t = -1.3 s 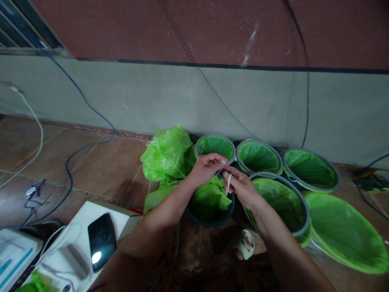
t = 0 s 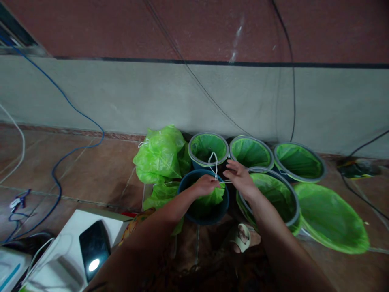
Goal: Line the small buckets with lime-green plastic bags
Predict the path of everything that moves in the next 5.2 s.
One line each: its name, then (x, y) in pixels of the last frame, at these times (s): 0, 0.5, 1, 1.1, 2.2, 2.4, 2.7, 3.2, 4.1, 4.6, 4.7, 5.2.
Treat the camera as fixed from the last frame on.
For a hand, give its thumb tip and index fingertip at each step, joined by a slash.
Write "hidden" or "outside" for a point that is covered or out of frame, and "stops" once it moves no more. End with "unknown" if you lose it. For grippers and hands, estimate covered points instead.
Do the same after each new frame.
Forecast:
left hand: (219, 184)/(220, 191) (213, 178)/(214, 183) (212, 180)/(216, 184) (212, 180)/(215, 183) (202, 176)/(203, 179) (205, 176)/(203, 181) (209, 171)/(206, 177) (212, 175)/(214, 172) (221, 174)/(215, 185) (216, 179)/(215, 178) (213, 180)/(215, 178) (212, 178)/(217, 173)
right hand: (221, 172)/(223, 164) (214, 186)/(213, 194) (210, 179)/(209, 181) (209, 180)/(209, 180) (226, 174)/(222, 177) (222, 170)/(220, 178) (221, 169)/(220, 177) (220, 168)/(221, 179) (215, 170)/(214, 178) (218, 180)/(220, 183) (218, 182)/(219, 185) (214, 179)/(209, 175)

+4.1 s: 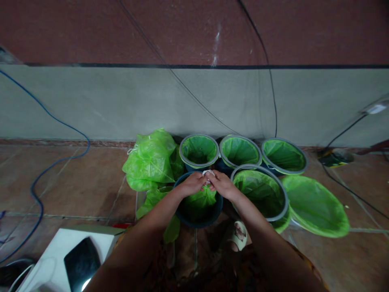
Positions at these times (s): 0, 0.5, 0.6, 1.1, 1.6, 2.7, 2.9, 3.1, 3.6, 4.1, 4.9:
lime-green drawstring plastic bag: (200, 202) (199, 200) (199, 200) (201, 202) (200, 202) (189, 202) (189, 202) (189, 204) (162, 181) (133, 159) (128, 153)
lime-green plastic bag: (153, 202) (153, 202) (153, 202) (153, 202) (153, 202) (153, 202) (153, 202) (153, 202) (153, 202) (153, 202) (156, 211)
left hand: (211, 175)/(207, 187) (207, 181)/(207, 180) (205, 183)/(207, 180) (204, 180)/(208, 175) (203, 178)/(204, 173) (203, 186)/(201, 188) (200, 180)/(198, 184) (197, 177)/(198, 180) (145, 154)/(146, 152) (139, 182)/(132, 177) (155, 211)/(153, 214)
right hand: (206, 172)/(206, 180) (210, 182)/(212, 184) (211, 183)/(212, 187) (206, 181)/(201, 178) (205, 178)/(203, 182) (205, 175)/(205, 173) (201, 184)/(206, 162) (197, 193)/(195, 177) (188, 153)/(188, 154) (155, 151)/(158, 148) (167, 220)/(165, 221)

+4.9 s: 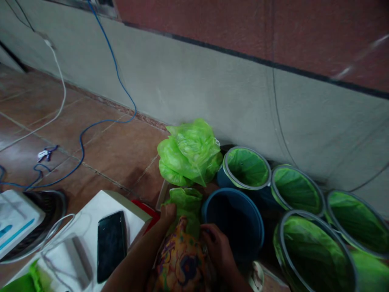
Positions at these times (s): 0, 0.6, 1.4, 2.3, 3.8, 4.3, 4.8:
lime-green plastic bag: (185, 209) (245, 225) hidden hidden outside outside outside
left hand: (182, 207)/(179, 211) (201, 222)/(200, 211) unknown
right hand: (205, 233)/(199, 230) (251, 273)/(263, 231) unknown

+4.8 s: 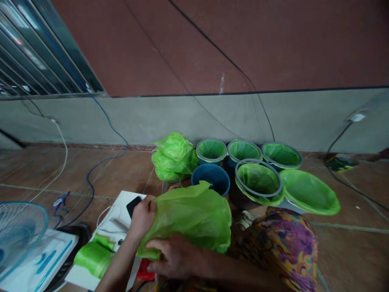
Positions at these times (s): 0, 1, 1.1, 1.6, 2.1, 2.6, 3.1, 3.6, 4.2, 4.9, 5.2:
lime-green plastic bag: (191, 219) (165, 217) (164, 219) (166, 221) (176, 218) (174, 228) (170, 232) (181, 221) (185, 215) (215, 170) (219, 167)
left hand: (156, 204)/(159, 204) (121, 229)/(121, 230) (122, 228)/(122, 230) (128, 228)/(128, 230) (125, 226)/(126, 228) (131, 233)/(131, 235) (129, 244)/(129, 245) (146, 238)/(144, 241) (208, 161)/(204, 171) (205, 109)/(214, 95) (201, 108)/(206, 108)
right hand: (149, 268)/(146, 249) (217, 198)/(213, 196) (221, 194)/(219, 192) (202, 223)/(203, 231) (236, 202)/(234, 203) (224, 208)/(226, 214) (193, 200)/(191, 200) (220, 194)/(221, 195) (224, 193)/(220, 195) (269, 147)/(259, 144) (267, 145)/(256, 142)

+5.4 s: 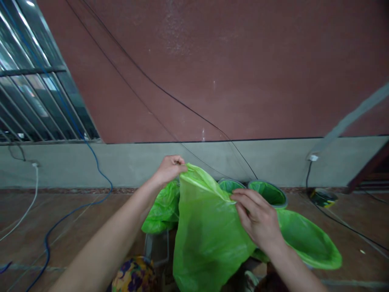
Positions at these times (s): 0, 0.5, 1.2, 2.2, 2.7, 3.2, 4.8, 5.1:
lime-green plastic bag: (208, 229) (197, 207) (193, 201) (194, 260) (179, 262) (194, 259) outside outside
left hand: (186, 168)/(184, 168) (159, 164)/(157, 162) (146, 173)/(149, 171) (171, 240)/(170, 237) (148, 263)/(151, 247) (154, 257)/(155, 240) (197, 261)/(195, 250) (200, 246)/(201, 245)
right hand: (238, 202)/(229, 198) (243, 210)/(236, 206) (252, 220)/(247, 219) (192, 249)/(189, 242) unknown

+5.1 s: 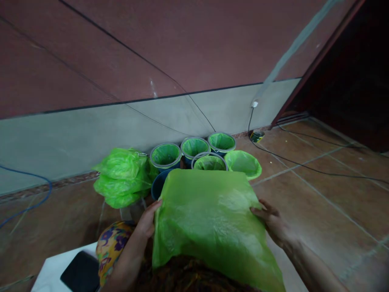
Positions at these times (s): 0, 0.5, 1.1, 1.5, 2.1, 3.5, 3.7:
lime-green plastic bag: (210, 221) (210, 189) (178, 187) (200, 196) (212, 216) (215, 223) (214, 218)
left hand: (165, 204)/(167, 201) (140, 182)/(141, 174) (108, 170)/(104, 156) (139, 193)/(131, 160) (165, 215)/(159, 187) (177, 227)/(177, 226) (172, 222)/(173, 217)
right hand: (251, 208)/(250, 197) (273, 180)/(266, 174) (253, 178)/(251, 171) (259, 170)/(257, 171) (249, 192)/(248, 191) (252, 217)/(247, 216) (260, 215)/(257, 211)

